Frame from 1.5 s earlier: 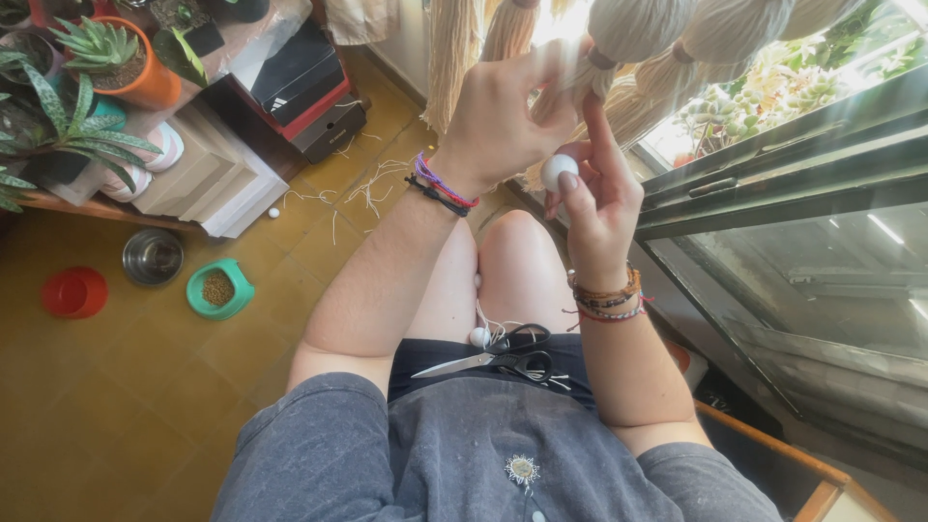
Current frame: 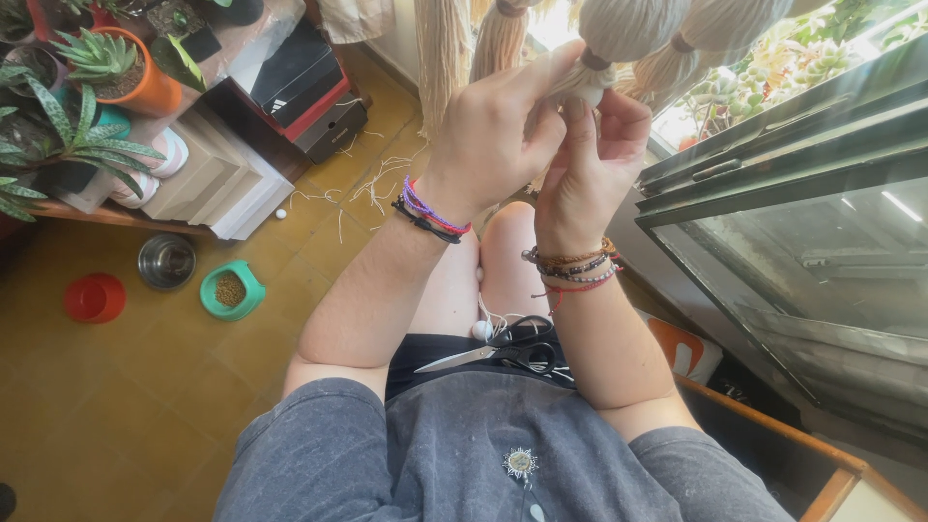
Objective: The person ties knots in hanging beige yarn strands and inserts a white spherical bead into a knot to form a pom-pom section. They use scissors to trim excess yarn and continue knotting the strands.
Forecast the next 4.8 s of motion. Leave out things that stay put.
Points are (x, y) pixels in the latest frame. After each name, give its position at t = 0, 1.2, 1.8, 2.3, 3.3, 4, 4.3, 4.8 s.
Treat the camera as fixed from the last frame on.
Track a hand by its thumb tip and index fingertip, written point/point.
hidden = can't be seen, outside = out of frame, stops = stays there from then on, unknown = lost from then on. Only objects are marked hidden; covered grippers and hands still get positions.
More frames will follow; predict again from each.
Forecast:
beige yarn bundle with brown tie: (579, 88) (569, 107) (565, 102) (557, 103) (582, 101) (563, 88) (570, 84) (574, 87)
left hand: (546, 111)/(576, 46) (571, 121)/(547, 94) (503, 109)/(524, 82) (514, 139)/(528, 103) (552, 140)/(547, 98) (563, 97)/(554, 31) (558, 115)/(551, 100) (547, 128)/(547, 109)
right hand: (576, 103)/(600, 97) (606, 125)/(608, 116) (558, 118)/(597, 108) (551, 121)/(594, 111) (589, 117)/(622, 106) (579, 118)/(575, 112) (571, 114)/(592, 108) (578, 113)/(592, 108)

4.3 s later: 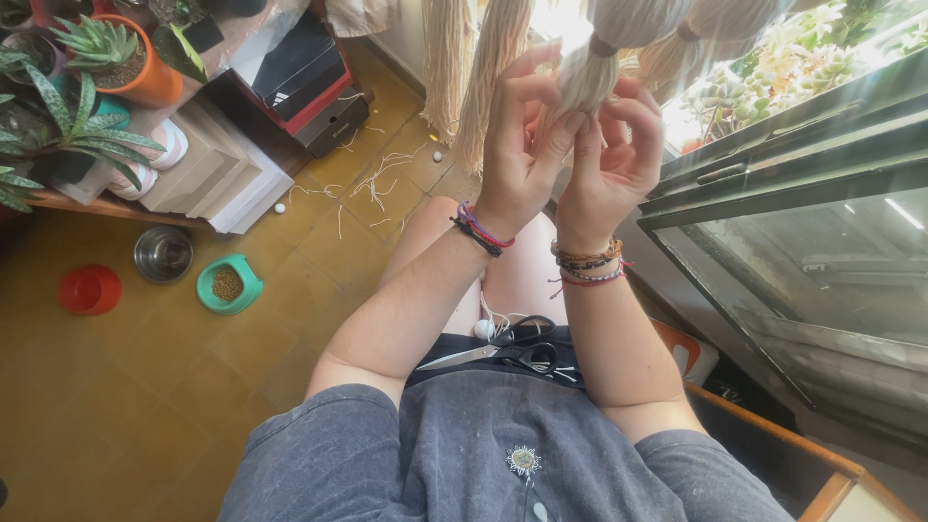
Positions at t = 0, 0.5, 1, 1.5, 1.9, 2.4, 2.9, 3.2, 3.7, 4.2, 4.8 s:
beige yarn bundle with brown tie: (584, 84) (588, 87) (571, 100) (526, 111) (509, 101) (511, 92) (515, 89) (504, 99) (530, 89) (580, 79) (572, 81)
left hand: (571, 115)/(564, 100) (560, 129)/(560, 109) (603, 114)/(567, 73) (542, 136)/(528, 97) (522, 125)/(523, 92) (529, 119)/(520, 97) (531, 114)/(525, 87) (530, 123)/(537, 61) (547, 106)/(550, 113) (555, 97)/(587, 62) (564, 103)/(582, 31)
right hand: (584, 115)/(606, 109) (592, 114)/(605, 109) (596, 160)/(605, 156) (563, 121)/(597, 123) (549, 110)/(546, 101) (582, 83)/(592, 100) (558, 119)/(551, 89) (556, 131)/(547, 42) (574, 85)/(572, 48) (594, 94)/(597, 29) (610, 104)/(624, 60)

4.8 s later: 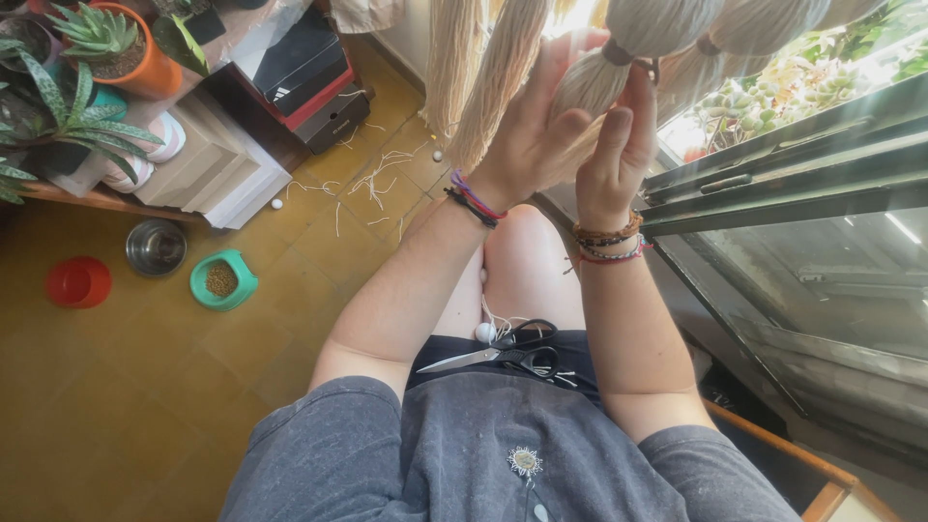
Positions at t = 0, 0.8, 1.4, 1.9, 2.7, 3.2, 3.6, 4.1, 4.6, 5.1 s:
beige yarn bundle with brown tie: (589, 90) (613, 97) (626, 106) (610, 121) (628, 105) (629, 101) (619, 109) (605, 107) (622, 109) (618, 97)
left hand: (584, 113)/(603, 40) (605, 125)/(603, 70) (595, 154)/(601, 132) (564, 139)/(585, 79) (593, 107)/(611, 65) (598, 132)/(602, 117) (556, 127)/(575, 114) (528, 150)/(537, 124) (549, 107)/(570, 104) (579, 123)/(592, 65)
right hand: (625, 113)/(640, 70) (652, 161)/(613, 81) (580, 122)/(561, 83) (655, 141)/(646, 79) (653, 128)/(672, 79) (650, 129)/(654, 63) (629, 122)/(657, 72) (618, 124)/(625, 80) (629, 129)/(639, 80) (628, 120)/(641, 68)

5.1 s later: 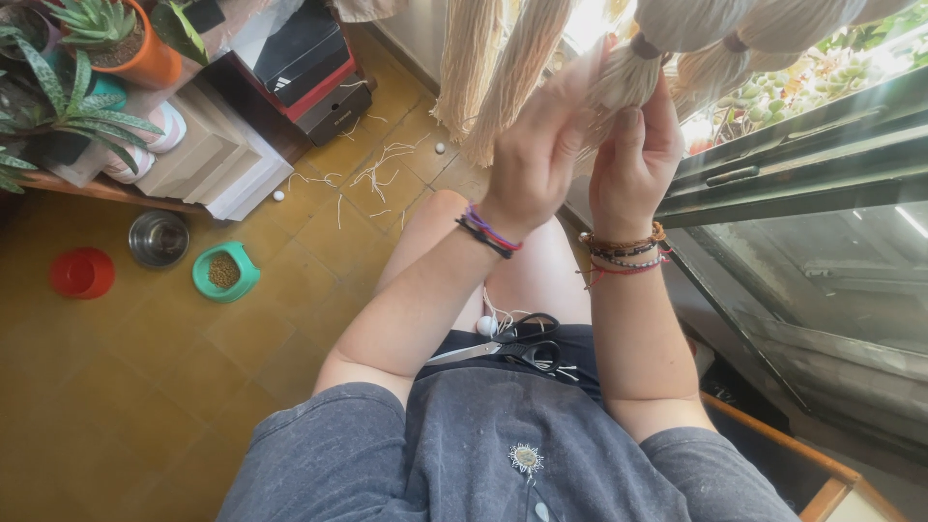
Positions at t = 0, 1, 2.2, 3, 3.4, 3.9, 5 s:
beige yarn bundle with brown tie: (624, 84) (610, 72) (611, 82) (614, 74) (619, 78) (598, 81) (608, 87)
left hand: (583, 110)/(597, 51) (525, 103)/(544, 93) (590, 78)/(579, 16) (597, 106)/(588, 81) (596, 113)/(587, 108) (612, 115)/(598, 31) (661, 99)/(630, 98)
right hand: (634, 108)/(647, 55) (581, 64)/(570, 92) (637, 98)/(663, 58) (613, 108)/(649, 75) (633, 108)/(637, 97) (602, 105)/(614, 112) (599, 132)/(625, 128)

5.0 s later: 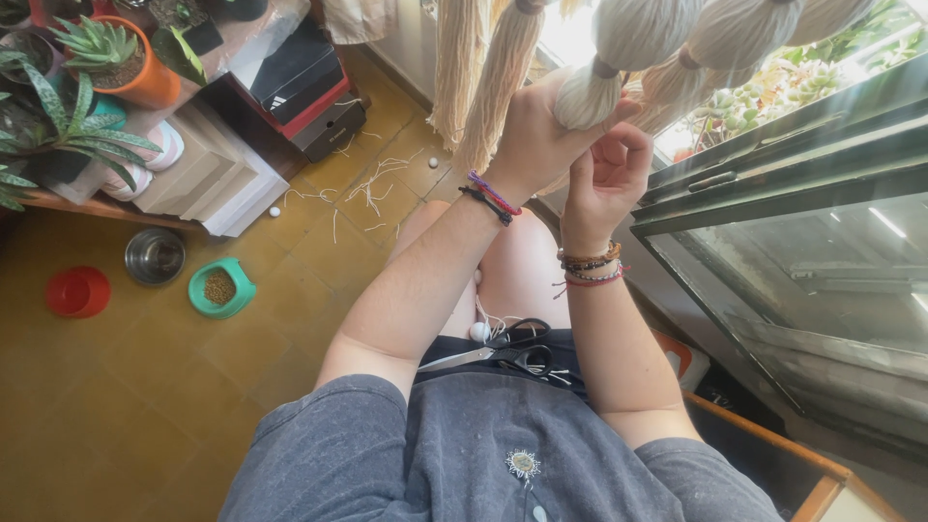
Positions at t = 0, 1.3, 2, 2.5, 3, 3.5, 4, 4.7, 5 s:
beige yarn bundle with brown tie: (584, 100) (598, 95) (609, 100) (604, 99) (605, 97) (598, 111) (586, 117) (563, 133) (563, 133)
short piece of beige string: hidden hidden (504, 330) (502, 325) (511, 323) (632, 184) (614, 149) (548, 191) (567, 172)
left hand: (633, 110)/(606, 110) (642, 139)/(591, 85) (648, 91)/(586, 89) (650, 87)/(576, 117) (645, 94)/(607, 103) (632, 122)/(633, 114) (607, 137)/(578, 102) (502, 115)/(563, 138) (514, 135)/(575, 134)
right hand: (579, 143)/(603, 139) (586, 153)/(593, 138) (595, 228)/(595, 215) (509, 321)/(519, 311) (524, 308)/(526, 306) (642, 155)/(639, 155) (620, 124)/(625, 129) (574, 172)/(567, 166) (549, 171)/(566, 191)

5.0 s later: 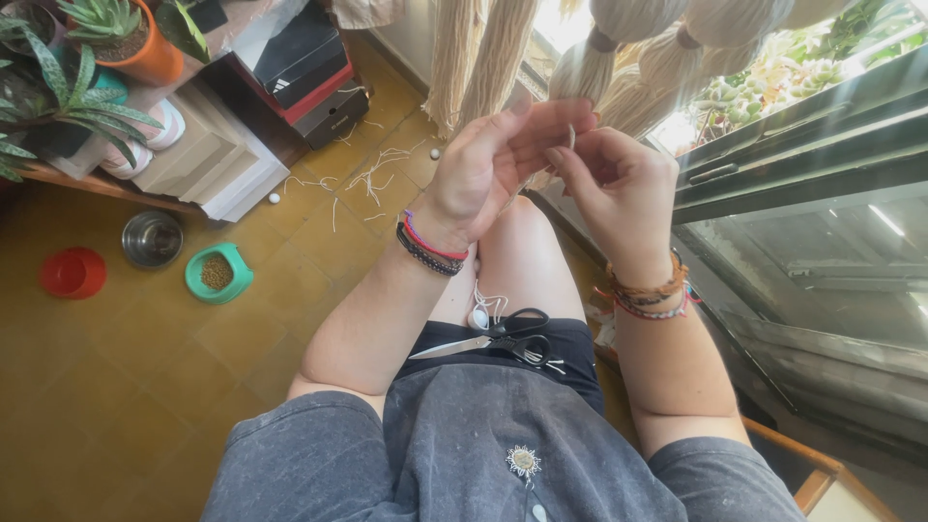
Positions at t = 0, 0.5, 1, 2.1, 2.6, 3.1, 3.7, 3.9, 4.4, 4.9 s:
beige yarn bundle with brown tie: (579, 78) (579, 78) (579, 78) (607, 100) (609, 106) (597, 87) (619, 74) (629, 73) (631, 85) (617, 91)
short piece of beige string: (571, 139) (573, 135) (584, 140) (596, 140) (595, 146) (587, 115) (609, 87) (617, 87) (624, 98) (611, 110)
left hand: (518, 107)/(580, 109) (556, 173)/(587, 181) (568, 157)/(587, 164) (581, 139)/(585, 157) (592, 145)/(601, 130) (550, 136)/(563, 140) (587, 85)/(610, 34) (594, 128)/(619, 39) (620, 98)/(635, 40) (603, 101)/(622, 51)
right hand: (553, 147)/(569, 168) (584, 140)/(584, 149) (603, 171)/(588, 199) (621, 137)/(616, 150) (614, 140)/(608, 153) (617, 138)/(621, 139) (636, 98)/(636, 98) (639, 98)/(643, 96) (652, 106)/(659, 108) (626, 124)/(632, 133)

